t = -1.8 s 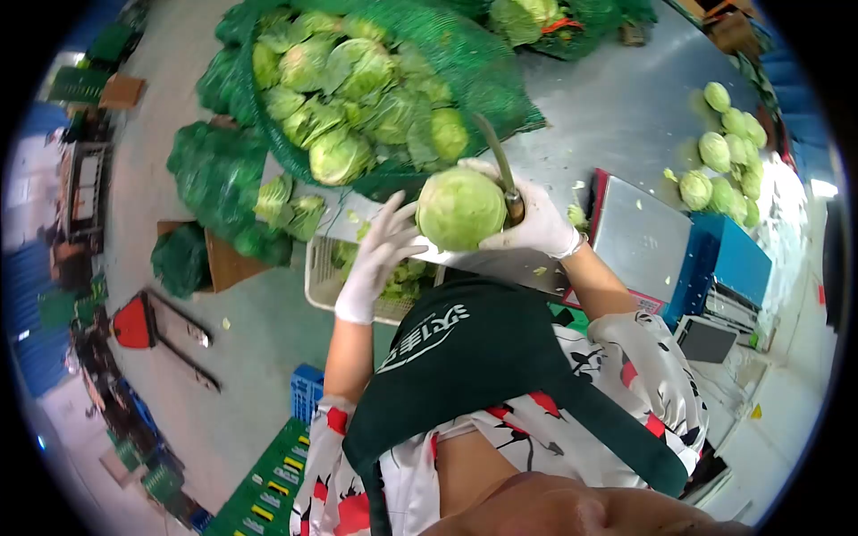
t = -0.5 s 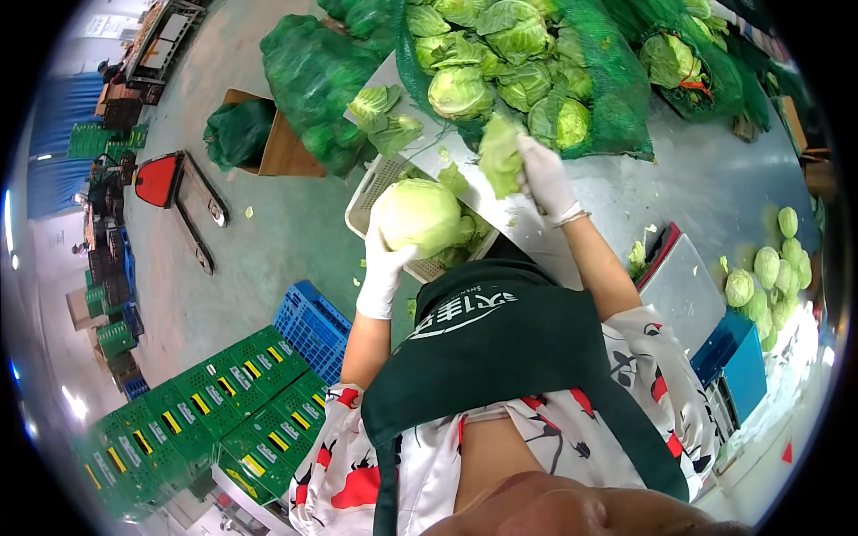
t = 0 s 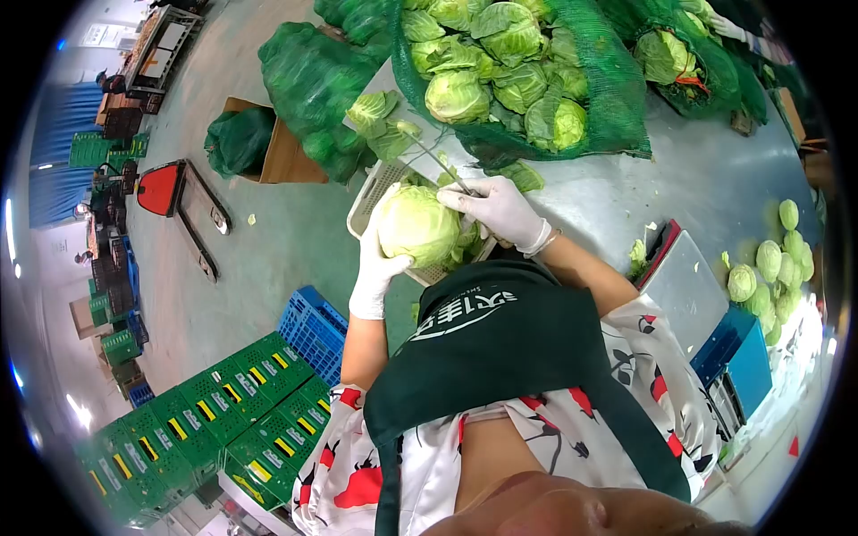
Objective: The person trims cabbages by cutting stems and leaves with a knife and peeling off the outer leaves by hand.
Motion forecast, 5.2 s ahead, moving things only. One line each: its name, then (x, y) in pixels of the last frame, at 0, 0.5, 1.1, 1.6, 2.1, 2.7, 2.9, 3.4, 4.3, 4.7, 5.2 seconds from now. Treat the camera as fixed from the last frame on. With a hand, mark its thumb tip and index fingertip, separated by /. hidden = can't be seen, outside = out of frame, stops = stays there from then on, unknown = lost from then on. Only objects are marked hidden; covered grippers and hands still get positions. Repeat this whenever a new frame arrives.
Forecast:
curved knife with wooden handle: (442, 166) (432, 178) (432, 172) (563, 182) hidden hidden hidden (689, 185) (570, 187) (521, 169) (490, 184)
pale green cabbage: (417, 225) (410, 209) (404, 215) (626, 170) (756, 244) (759, 249) (759, 242) (759, 189) stops
green cabbage: (456, 96) (456, 96) (456, 96) (456, 96) (456, 96) (456, 96) (461, 91) (466, 94) (443, 154) (455, 153) (451, 179)
left hand: (416, 256)/(395, 188) (416, 227)/(380, 182) (379, 222)/(391, 186) (400, 179)/(414, 155) (431, 154)/(427, 142) (466, 119)/(435, 91) (484, 105)/(443, 59) (420, 88)/(395, 74) (450, 186)/(410, 155) (465, 152)/(423, 145) (468, 198)/(445, 182)
right hand: (446, 196)/(444, 199) (451, 200)/(454, 193) (426, 200)/(433, 159) (552, 157)/(531, 164) (754, 233)/(764, 262) (757, 236)/(767, 256) (740, 211)/(749, 218) (679, 174)/(677, 177) (569, 194)/(566, 185) (523, 189)/(524, 173) (490, 193)/(498, 192)

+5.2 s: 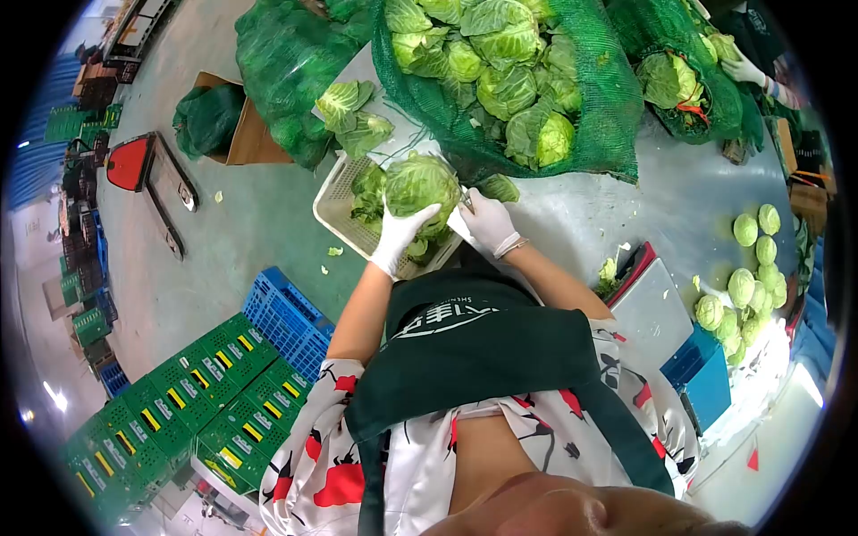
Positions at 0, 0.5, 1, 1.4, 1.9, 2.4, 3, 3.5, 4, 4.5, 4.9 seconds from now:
curved knife with wooden handle: (463, 196) (463, 187) (463, 179) (463, 172) hidden hidden hidden hidden hidden hidden hidden
green cabbage: (421, 189) (422, 188) (404, 195) (382, 214) (406, 199) (420, 186) (405, 185) stops
large round cabbage leaf: hidden hidden hidden (426, 179) (394, 142) stops
left hand: (438, 211)/(415, 189) (438, 205)/(410, 185) (415, 210)/(387, 193) (364, 221)/(377, 210) (399, 198)/(387, 184) (424, 184)/(400, 181) (420, 189)/(379, 176) (432, 192)/(389, 171) (410, 208)/(370, 174) (431, 203)/(379, 171) (430, 208)/(385, 171)
right hand: (461, 206)/(470, 203) (463, 207)/(471, 201) (454, 208)/(454, 179) (458, 200)/(464, 177) (454, 180)/(456, 173) (442, 183)/(450, 167) (462, 186)/(458, 179) (427, 178)/(432, 152) (459, 174)/(456, 165) (441, 178)/(452, 151) (426, 179)/(435, 154)

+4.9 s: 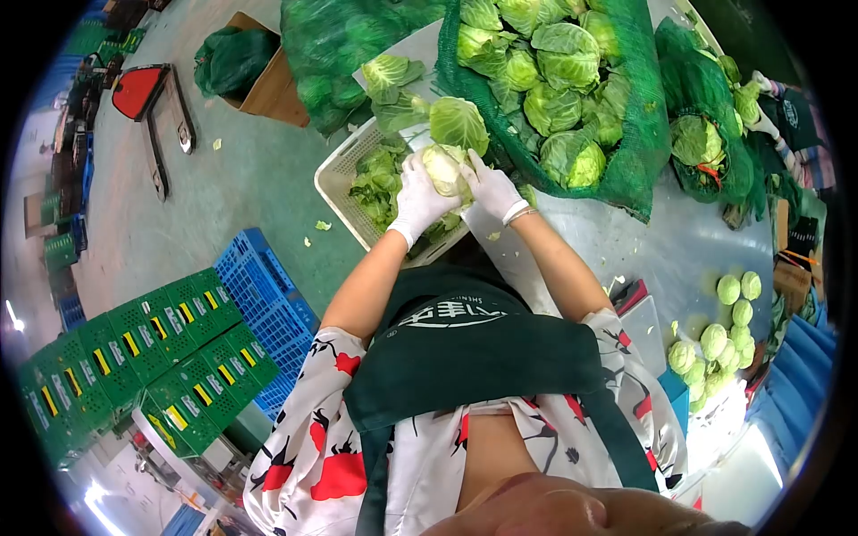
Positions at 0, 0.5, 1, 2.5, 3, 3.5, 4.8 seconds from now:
curved knife with wooden handle: hidden hidden hidden (472, 142) (424, 163) (458, 130) hidden
green cabbage: (445, 173) (445, 176) (436, 174) (430, 177) (427, 178) (428, 178) (345, 187)
left hand: (458, 199)/(423, 150) (458, 209)/(411, 156) (453, 191)/(406, 156) (440, 200)/(400, 161) (434, 201)/(409, 165) (432, 205)/(408, 158) (290, 202)/(327, 172)
right hand: (462, 169)/(473, 149) (483, 149)/(482, 144) (499, 169)/(505, 155) (452, 156)/(484, 156) (440, 168)/(438, 148) (454, 143)/(471, 133) (387, 188)/(390, 162)

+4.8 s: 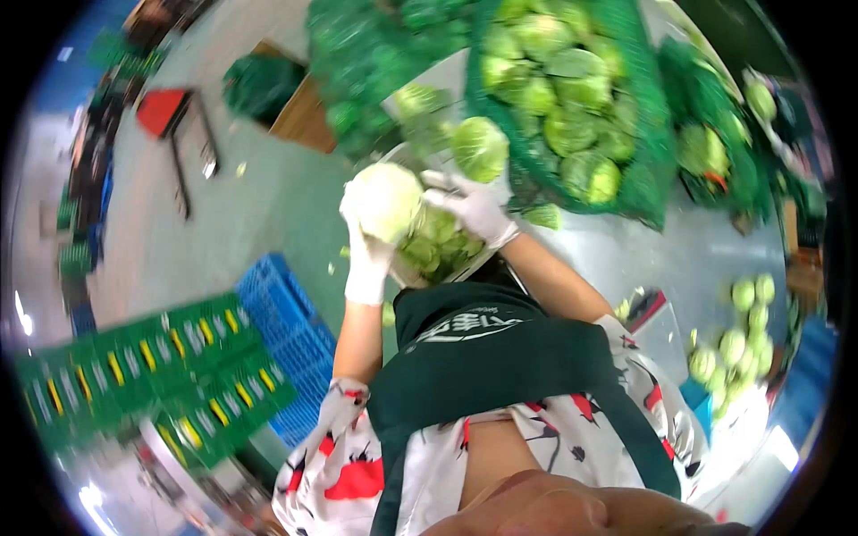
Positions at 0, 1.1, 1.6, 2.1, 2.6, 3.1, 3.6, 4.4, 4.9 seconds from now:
curved knife with wooden handle: hidden (700, 324) (673, 260) (611, 164) (552, 199) (528, 197) (527, 195) (548, 200) (534, 210)
green cabbage: (386, 201) (709, 329) (723, 317) stops
green cabbage: (590, 178) (590, 178) (587, 178) (582, 182) (494, 187) (486, 199) (483, 205) (490, 207) (505, 205)
left hand: (337, 210)/(369, 187) (527, 171)/(530, 168) (591, 155)/(580, 169) (586, 159)/(598, 164) (491, 210)/(476, 147) (488, 181)/(483, 185) (478, 191)/(455, 185) (504, 218)/(468, 174) (522, 216)/(477, 174)
right hand: (430, 199)/(430, 177) (720, 340)/(714, 326) (624, 175)/(620, 172) (598, 176)/(615, 174) (539, 217)/(543, 205) (514, 217)/(520, 203) (516, 216)/(509, 209) (546, 217)/(549, 201) (534, 225)/(544, 222)

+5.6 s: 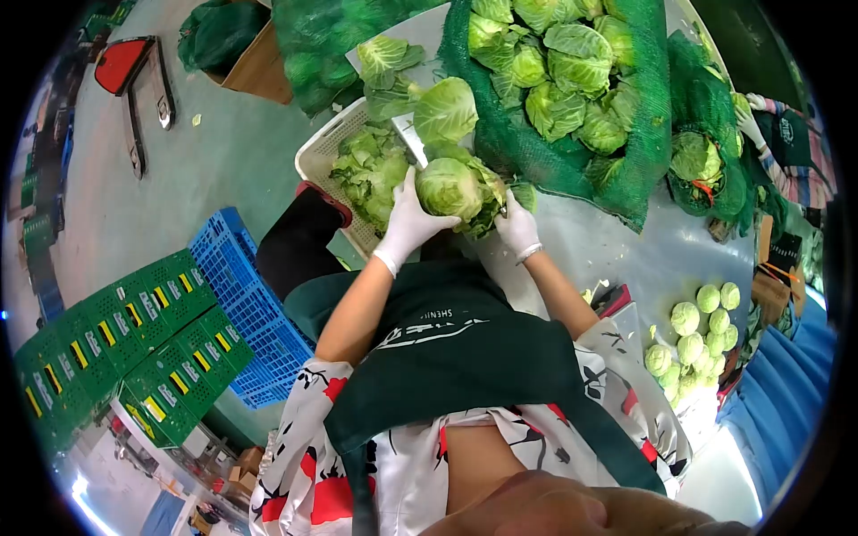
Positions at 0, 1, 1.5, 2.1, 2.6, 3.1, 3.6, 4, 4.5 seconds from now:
green cabbage: (449, 189) (371, 187) (463, 171) (460, 166) (458, 166) (435, 181) (469, 181) (464, 182) (454, 177)
left hand: (457, 222)/(407, 168) (334, 207)/(353, 168) (454, 167)/(421, 135) (463, 196)/(434, 137) (471, 195)/(432, 141) (438, 210)/(396, 160) (469, 215)/(446, 148) (464, 214)/(439, 151) (468, 203)/(428, 164)
right hand: (497, 213)/(508, 187) (467, 205)/(473, 188) (495, 170)/(488, 180) (494, 139)/(490, 131) (476, 170)/(486, 154) (495, 163)/(502, 158) (515, 158)/(521, 147) (500, 151)/(494, 141) (468, 186)/(487, 163)

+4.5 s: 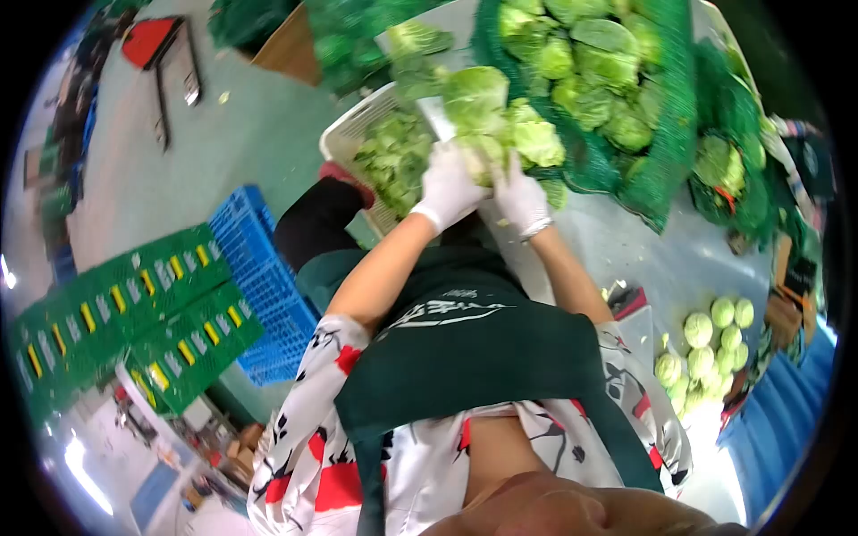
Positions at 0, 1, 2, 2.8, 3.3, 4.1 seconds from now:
curved knife with wooden handle: hidden hidden (488, 140) (495, 121) (497, 113) hidden
green cabbage: (477, 159) (454, 172) (486, 156) (467, 157) (451, 158) (403, 152)
left hand: (490, 186)/(453, 146) (469, 185)/(415, 160) (490, 184)/(459, 120) (464, 190)/(445, 125) (446, 161)/(436, 142) (374, 159)/(383, 136)
right hand: (491, 169)/(512, 149) (483, 158)/(495, 153) (502, 158)/(511, 137) (495, 138)/(509, 134) (506, 133)/(509, 133) (487, 124)/(489, 114)

